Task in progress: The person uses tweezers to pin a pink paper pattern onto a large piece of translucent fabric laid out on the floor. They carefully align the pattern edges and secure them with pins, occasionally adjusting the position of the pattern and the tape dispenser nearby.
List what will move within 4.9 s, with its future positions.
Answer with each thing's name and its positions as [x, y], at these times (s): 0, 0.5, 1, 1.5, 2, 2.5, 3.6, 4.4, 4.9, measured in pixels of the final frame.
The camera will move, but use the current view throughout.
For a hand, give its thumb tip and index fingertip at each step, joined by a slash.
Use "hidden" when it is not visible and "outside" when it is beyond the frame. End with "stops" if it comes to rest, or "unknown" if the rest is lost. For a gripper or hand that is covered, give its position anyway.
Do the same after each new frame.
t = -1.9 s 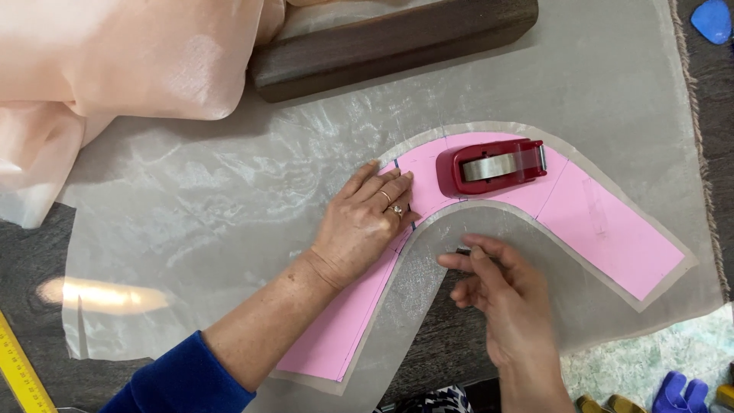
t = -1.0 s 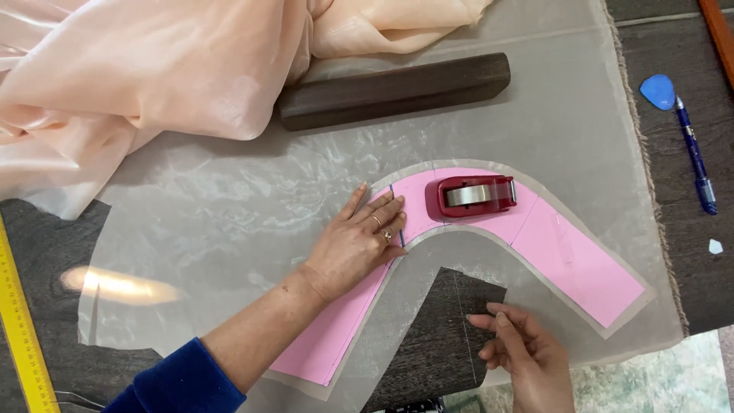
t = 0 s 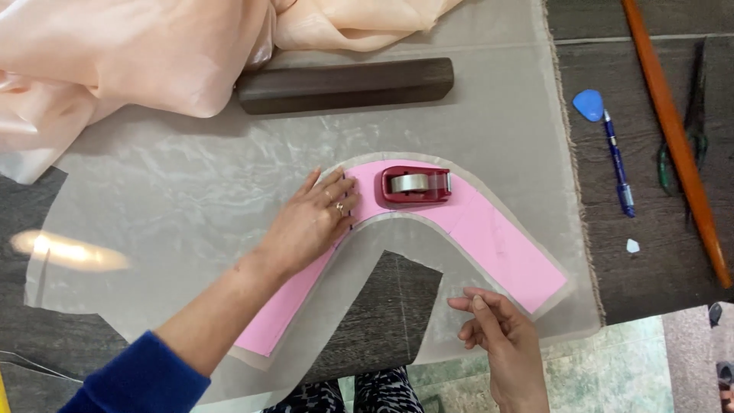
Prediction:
left hand: [351, 217]/[358, 191] [365, 233]/[362, 192] [363, 223]/[354, 195] [352, 214]/[353, 191] [338, 260]/[336, 236] [240, 328]/[231, 308] [309, 246]/[307, 230] [320, 203]/[309, 197] [332, 192]/[319, 185]
right hand: [479, 298]/[465, 290] [523, 286]/[506, 280] [540, 284]/[523, 277] [573, 283]/[557, 276] [590, 281]/[573, 274] [544, 255]/[530, 250] [448, 200]/[454, 165] [413, 210]/[409, 162] [408, 211]/[406, 162]

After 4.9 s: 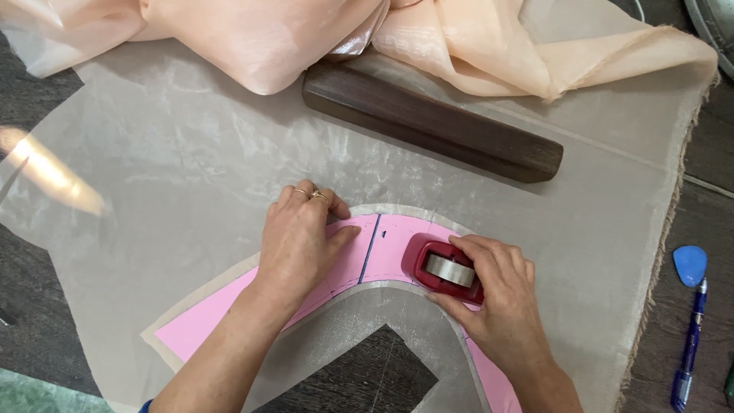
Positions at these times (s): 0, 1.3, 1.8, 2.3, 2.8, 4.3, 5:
left hand: [353, 231]/[343, 217] [347, 222]/[343, 223] [347, 220]/[343, 221] [363, 387]/[389, 338] [310, 404]/[305, 360] [110, 358]/[122, 332] outside
right hand: [428, 298]/[452, 242] [428, 295]/[454, 243] [427, 295]/[451, 242] [433, 308]/[455, 254] [417, 331]/[402, 310] [338, 331]/[312, 307] [331, 335]/[319, 320]

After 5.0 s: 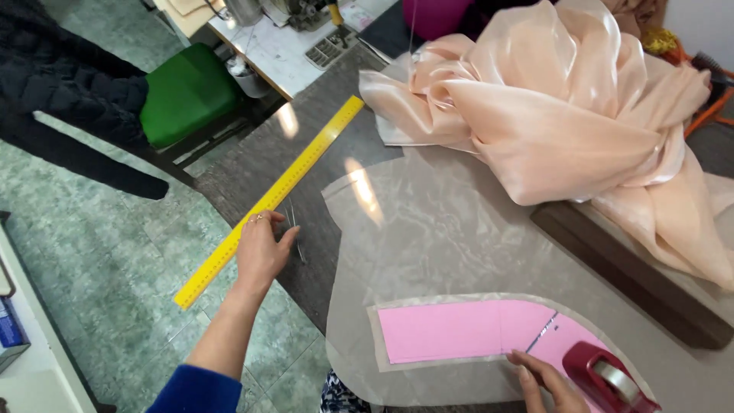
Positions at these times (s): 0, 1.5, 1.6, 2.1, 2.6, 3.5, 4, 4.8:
curved metal tweezers: [294, 227] [494, 333] [488, 325] [489, 320] [491, 314] [473, 294] [492, 294] [497, 297]
left hand: [296, 229]/[282, 223] [378, 361]/[385, 351] [371, 351]/[375, 343] [365, 352]/[374, 341] [394, 333]/[401, 329] [408, 369]/[429, 342] [398, 342]/[417, 325] [439, 359]/[457, 335]
right hand: [523, 369]/[512, 356] [492, 345]/[485, 342] [487, 339]/[482, 332] [489, 330]/[484, 327] [487, 325]/[480, 318] [469, 299]/[471, 300] [491, 301]/[490, 299] [497, 301]/[495, 301]

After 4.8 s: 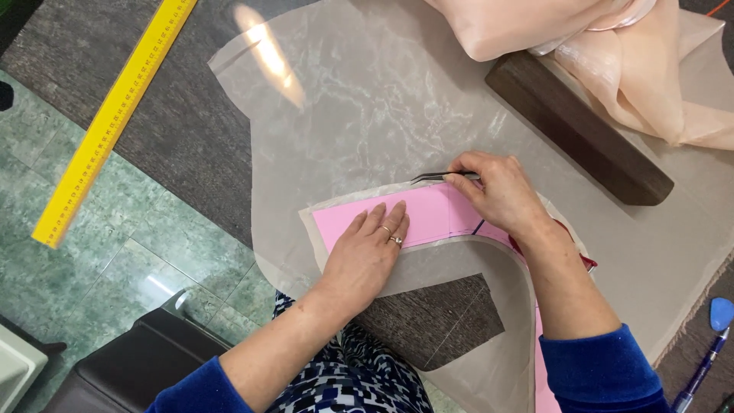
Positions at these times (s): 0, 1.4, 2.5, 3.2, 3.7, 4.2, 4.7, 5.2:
left hand: [387, 247]/[405, 220] [396, 240]/[407, 212] [398, 241]/[407, 213] [381, 235]/[398, 213] [281, 216]/[283, 207] [278, 217]/[282, 210] [289, 222]/[291, 215] [295, 227]/[297, 220]

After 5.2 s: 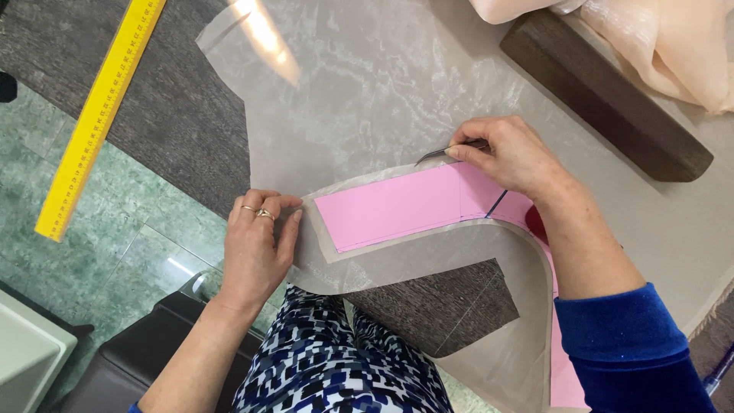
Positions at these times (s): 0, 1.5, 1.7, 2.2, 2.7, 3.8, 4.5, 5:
curved metal tweezers: [451, 150] [456, 132] [443, 147] [396, 216] [395, 185] [385, 159] stops
left hand: [296, 214]/[298, 207] [292, 213]/[291, 207] [287, 214]/[288, 207] [290, 218]/[291, 212] [290, 220]/[289, 215] [320, 252]/[325, 220] [317, 243]/[324, 217] [315, 241]/[322, 217]
right hand: [451, 153]/[452, 156] [461, 139]/[460, 136] [451, 157]/[450, 153] [396, 223]/[392, 219] [396, 192]/[394, 185] [384, 161]/[385, 159] stops

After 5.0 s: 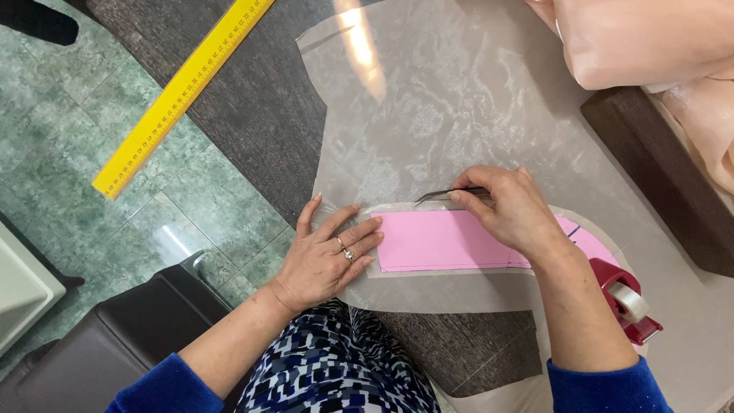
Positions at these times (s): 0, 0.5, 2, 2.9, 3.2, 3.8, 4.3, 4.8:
curved metal tweezers: [453, 193] [447, 192] [445, 195] [440, 193] [444, 191] [435, 195] stops
left hand: [373, 257]/[381, 234] [372, 257]/[380, 236] [361, 264]/[373, 237] [354, 259]/[365, 236] [370, 267]/[382, 241] stops
right hand: [453, 196]/[451, 194] [447, 195]/[444, 195] [444, 194]/[443, 197] [439, 191]/[440, 195] [443, 193]/[444, 193] [433, 196]/[432, 197] stops

